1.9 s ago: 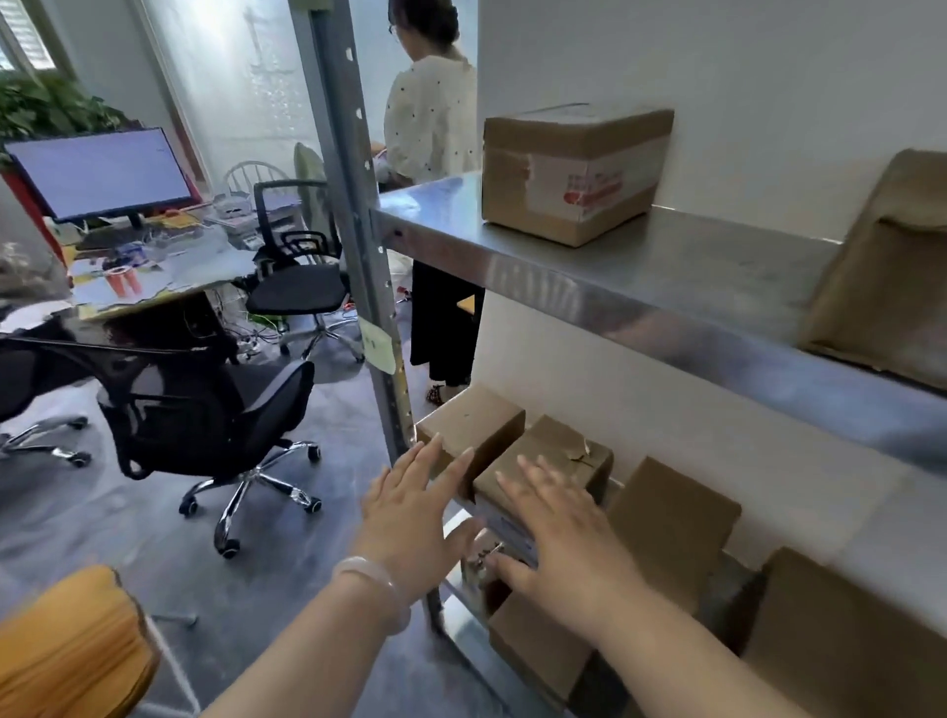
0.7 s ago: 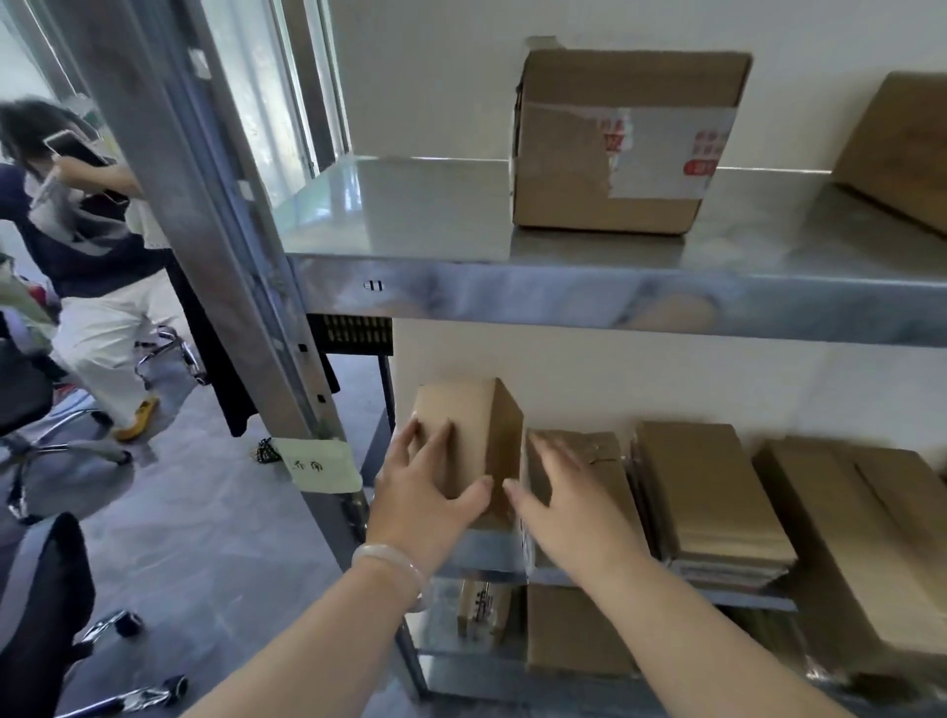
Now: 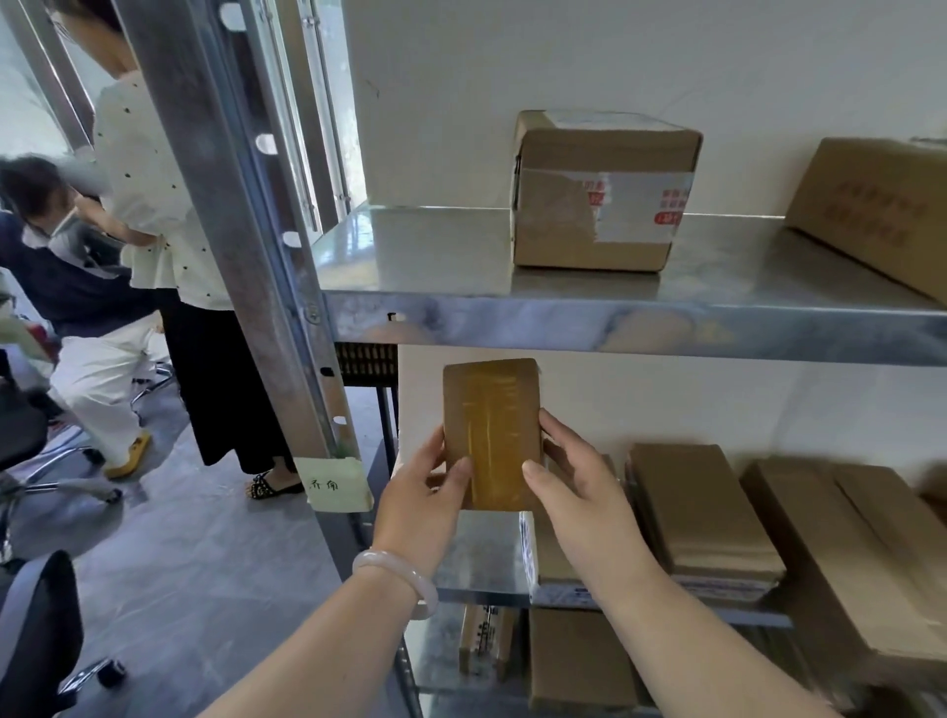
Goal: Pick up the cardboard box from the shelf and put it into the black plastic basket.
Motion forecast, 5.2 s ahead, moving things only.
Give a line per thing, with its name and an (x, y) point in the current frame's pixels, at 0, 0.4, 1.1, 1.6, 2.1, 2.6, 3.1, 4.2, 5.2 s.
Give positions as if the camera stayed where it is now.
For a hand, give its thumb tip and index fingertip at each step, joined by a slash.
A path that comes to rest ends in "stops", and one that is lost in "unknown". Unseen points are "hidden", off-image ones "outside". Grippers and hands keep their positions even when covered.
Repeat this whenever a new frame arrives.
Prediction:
small cardboard box with yellow tape: (493, 434) (518, 439) outside hidden hidden hidden hidden hidden hidden
left hand: (469, 456)/(455, 418) (539, 483)/(461, 407) outside unknown
right hand: (524, 460)/(532, 407) (545, 470)/(550, 416) outside unknown

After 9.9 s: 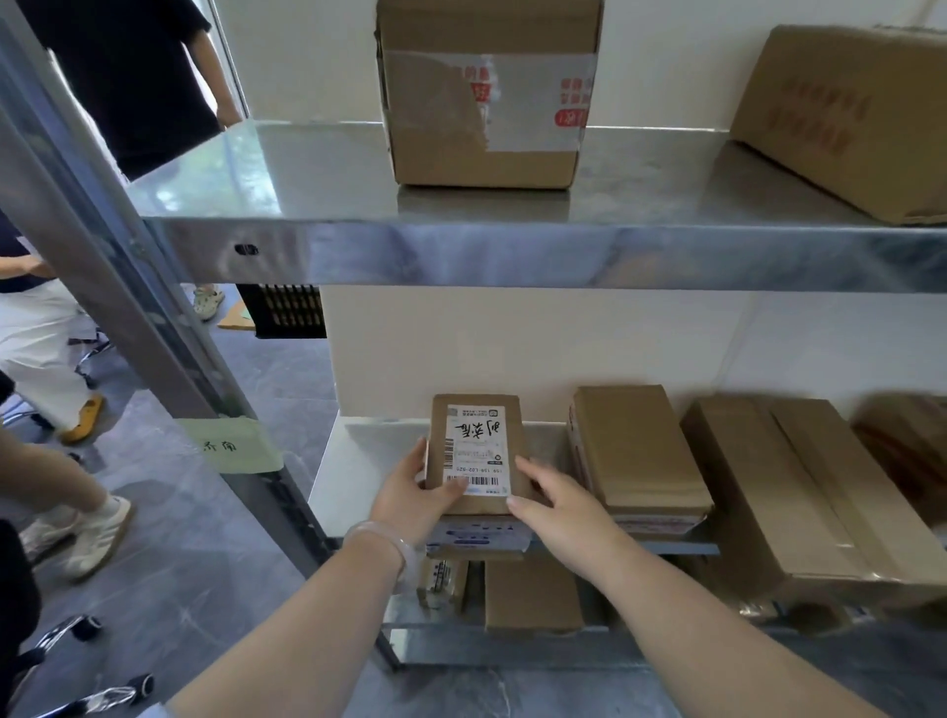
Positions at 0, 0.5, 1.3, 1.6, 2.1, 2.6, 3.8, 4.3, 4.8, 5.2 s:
cardboard box with red-printed white tape: (636, 456) (636, 456) (638, 461) (656, 430) (665, 431) (681, 432) (794, 425) outside hidden hidden
left hand: (468, 477)/(436, 432) (629, 460)/(595, 395) (614, 460)/(575, 420) (621, 444)/(590, 404) (620, 442)/(592, 403) (671, 433)/(650, 416) (771, 453)/(728, 386) outside unknown
right hand: (504, 491)/(514, 444) (685, 439)/(688, 397) (706, 458)/(697, 419) (710, 419)/(707, 395) (718, 414)/(699, 400) (742, 412)/(724, 388) (847, 470)/(868, 421) outside unknown

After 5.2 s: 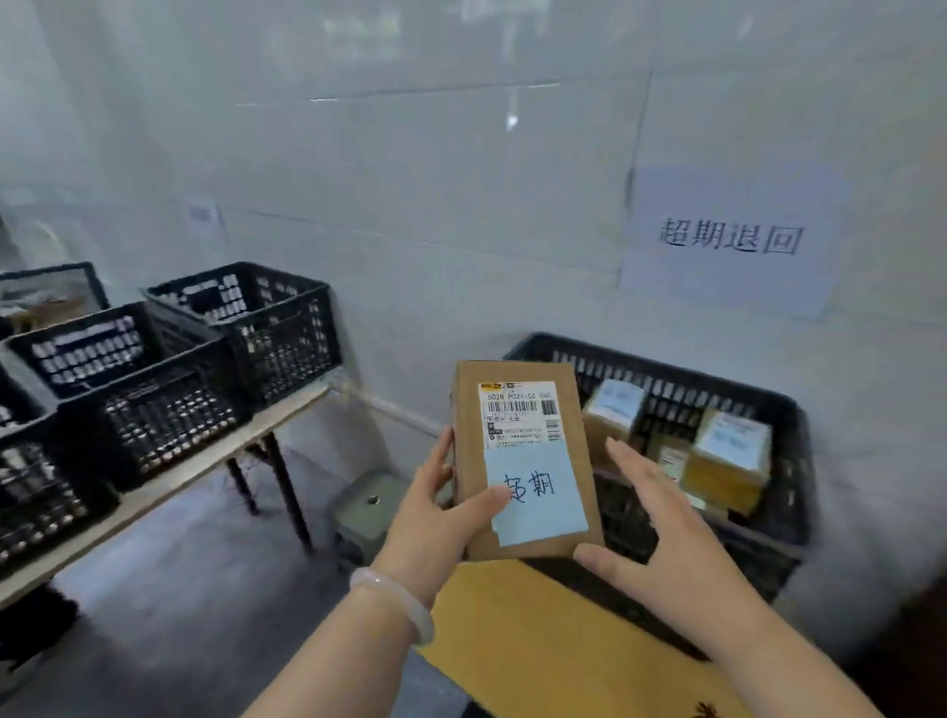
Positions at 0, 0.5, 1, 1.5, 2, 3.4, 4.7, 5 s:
cardboard box with red-printed white tape: (524, 459) (683, 413) (696, 388) (589, 344) (549, 343) (549, 364) hidden hidden
left hand: (509, 491)/(453, 424) (652, 436)/(627, 393) (668, 403)/(641, 380) (573, 358)/(563, 349) (535, 354)/(547, 332) (391, 559)/(362, 493) unknown
right hand: (572, 563)/(606, 433) (729, 542)/(780, 436) (765, 465)/(809, 392) (663, 396)/(694, 353) (614, 368)/(627, 351) (421, 559)/(403, 476) unknown

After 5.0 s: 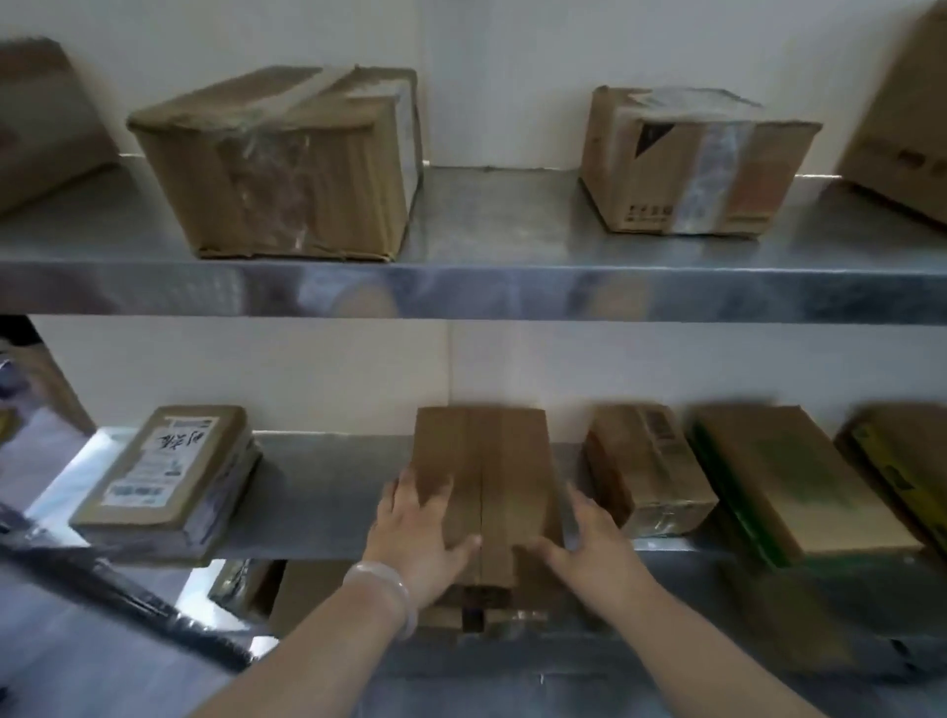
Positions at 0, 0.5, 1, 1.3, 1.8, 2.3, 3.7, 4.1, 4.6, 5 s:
large flat cardboard box with yellow and red tape: (484, 500) (480, 481) (484, 446) (465, 456) (432, 484) (426, 493) (566, 458) stops
small cardboard box with red stripe: (648, 468) (648, 468) (648, 468) (648, 468) (648, 468) (648, 468) (640, 460) (646, 441) (673, 415) (690, 407)
left hand: (479, 529)/(449, 469) (473, 495)/(433, 463) (493, 445)/(456, 418) (460, 443)/(423, 411) (407, 479)/(356, 430) (381, 490)/(369, 457) (661, 472)/(618, 432) (661, 455)/(620, 415) (643, 420)/(648, 411) (702, 449)/(647, 372)
right hand: (523, 536)/(544, 481) (526, 485)/(536, 449) (502, 500)/(522, 418) (513, 473)/(501, 432) (458, 477)/(462, 416) (463, 521)/(488, 447) (676, 474)/(668, 446) (688, 463)/(685, 426) (697, 447)/(708, 428) (716, 455)/(723, 412)

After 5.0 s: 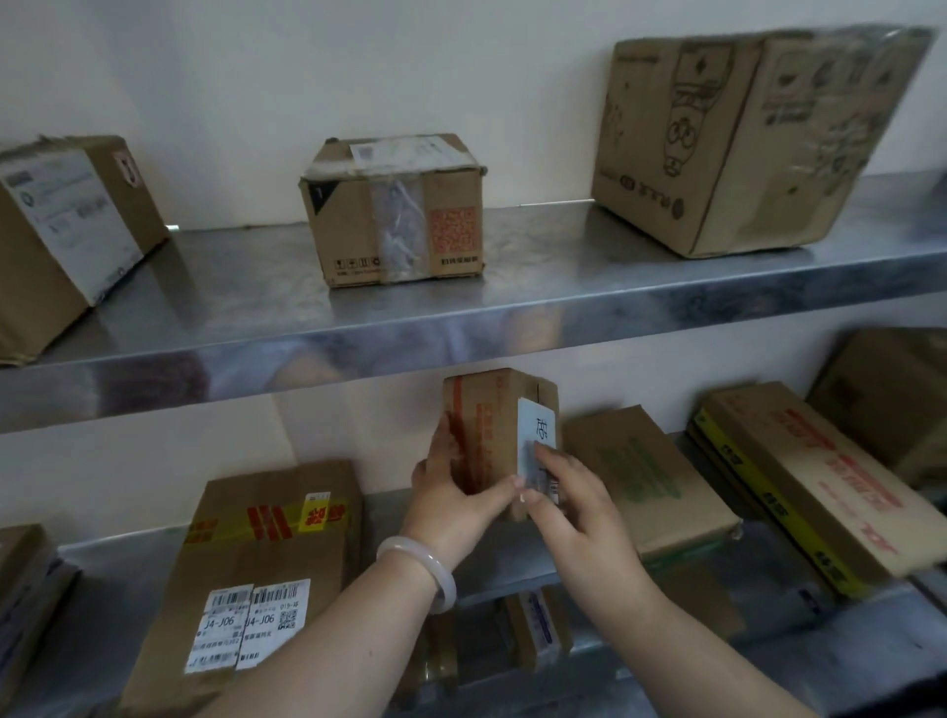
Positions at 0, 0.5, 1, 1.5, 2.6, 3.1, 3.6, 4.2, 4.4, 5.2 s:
small cardboard box with red stripe: (503, 438) (712, 579) hidden hidden hidden hidden hidden hidden hidden hidden
left hand: (522, 478)/(468, 407) (670, 612)/(662, 504) unknown
right hand: (525, 485)/(528, 439) (746, 664)/(805, 602) unknown

